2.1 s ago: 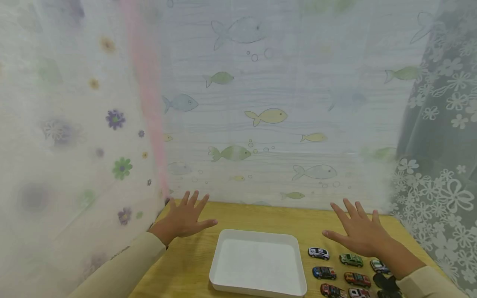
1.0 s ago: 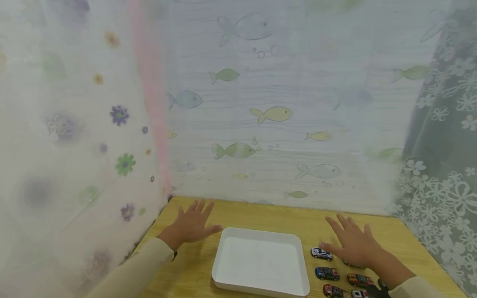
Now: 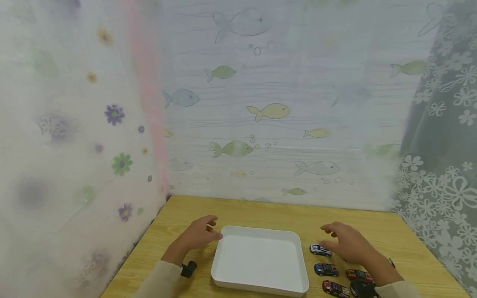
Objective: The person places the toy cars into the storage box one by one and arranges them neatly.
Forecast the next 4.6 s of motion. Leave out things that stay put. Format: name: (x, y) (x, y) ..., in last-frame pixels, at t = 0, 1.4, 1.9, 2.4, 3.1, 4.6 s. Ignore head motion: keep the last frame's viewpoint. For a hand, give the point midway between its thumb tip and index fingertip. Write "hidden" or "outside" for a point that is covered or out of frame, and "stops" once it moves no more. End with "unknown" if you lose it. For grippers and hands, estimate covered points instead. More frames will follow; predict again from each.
white and blue toy car: (320, 250) (320, 250) (319, 249) (316, 244) (311, 240) (260, 240)
left hand: (219, 226) (219, 237) (219, 237) (220, 237) (220, 242) (220, 243)
right hand: (317, 236) (317, 249) (317, 250) (315, 247) (309, 243) (259, 242)

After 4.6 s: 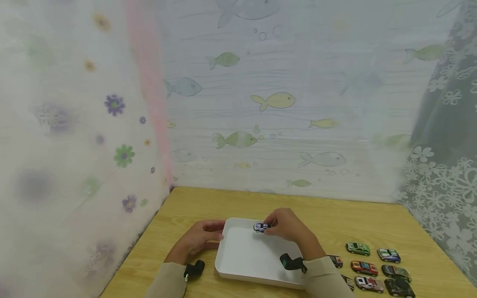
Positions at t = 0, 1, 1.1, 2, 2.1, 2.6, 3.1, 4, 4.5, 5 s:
white and blue toy car: (262, 228) (241, 233) stops
right hand: (261, 230) (241, 235) (240, 236) (239, 236) (239, 235) (245, 231) (268, 227) (314, 239) (324, 248) (326, 252)

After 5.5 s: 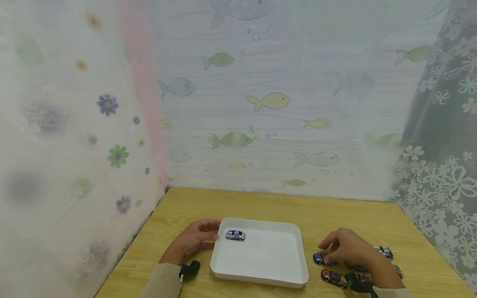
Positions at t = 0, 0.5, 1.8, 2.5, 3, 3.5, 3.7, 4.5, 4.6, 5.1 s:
dark blue toy car: (323, 259) (323, 259) (324, 260) (317, 247) (307, 241) (292, 237) (287, 235) (268, 230) (266, 230) (255, 232)
right hand: (320, 255) (322, 257) (326, 261) (318, 251) (308, 245) (293, 240) (288, 238) (269, 233) (267, 232) (256, 235)

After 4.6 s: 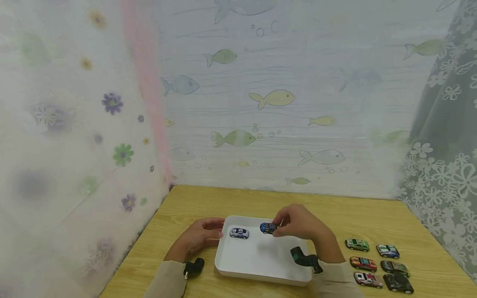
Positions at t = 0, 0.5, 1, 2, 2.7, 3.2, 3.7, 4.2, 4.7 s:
dark blue toy car: (270, 228) (259, 231) (249, 236) (240, 241) (238, 246) stops
right hand: (271, 231) (260, 234) (251, 239) (242, 243) (239, 247) (239, 247) (242, 243) (257, 236) (279, 236)

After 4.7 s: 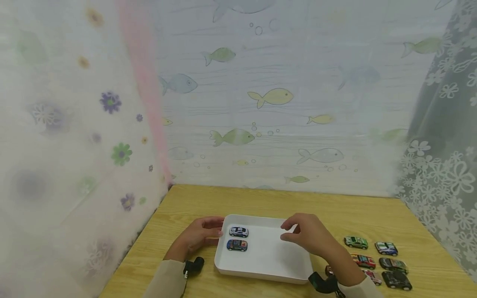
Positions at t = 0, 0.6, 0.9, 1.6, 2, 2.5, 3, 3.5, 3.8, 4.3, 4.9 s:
dark red and black toy car: (330, 271) (330, 271) (330, 271) (330, 271) (338, 275) (337, 275) (334, 273) (330, 270) (328, 260) (314, 246) (300, 237)
right hand: (279, 235) (304, 240) (318, 246) (340, 268) (340, 275) (337, 276) (333, 273) (328, 270) (327, 261) (312, 247) (299, 238)

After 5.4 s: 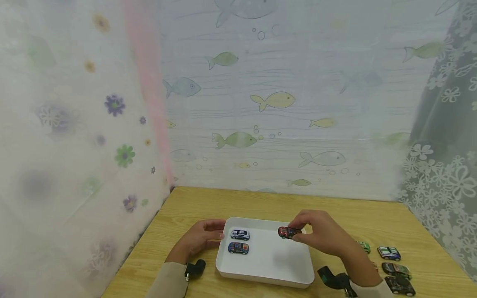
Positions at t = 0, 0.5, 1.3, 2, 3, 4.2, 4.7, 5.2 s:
dark red and black toy car: (289, 233) (278, 234) (261, 242) (252, 246) (241, 260) (236, 265) stops
right hand: (288, 234) (277, 235) (260, 243) (250, 247) (240, 259) (235, 265) (240, 259) (262, 249)

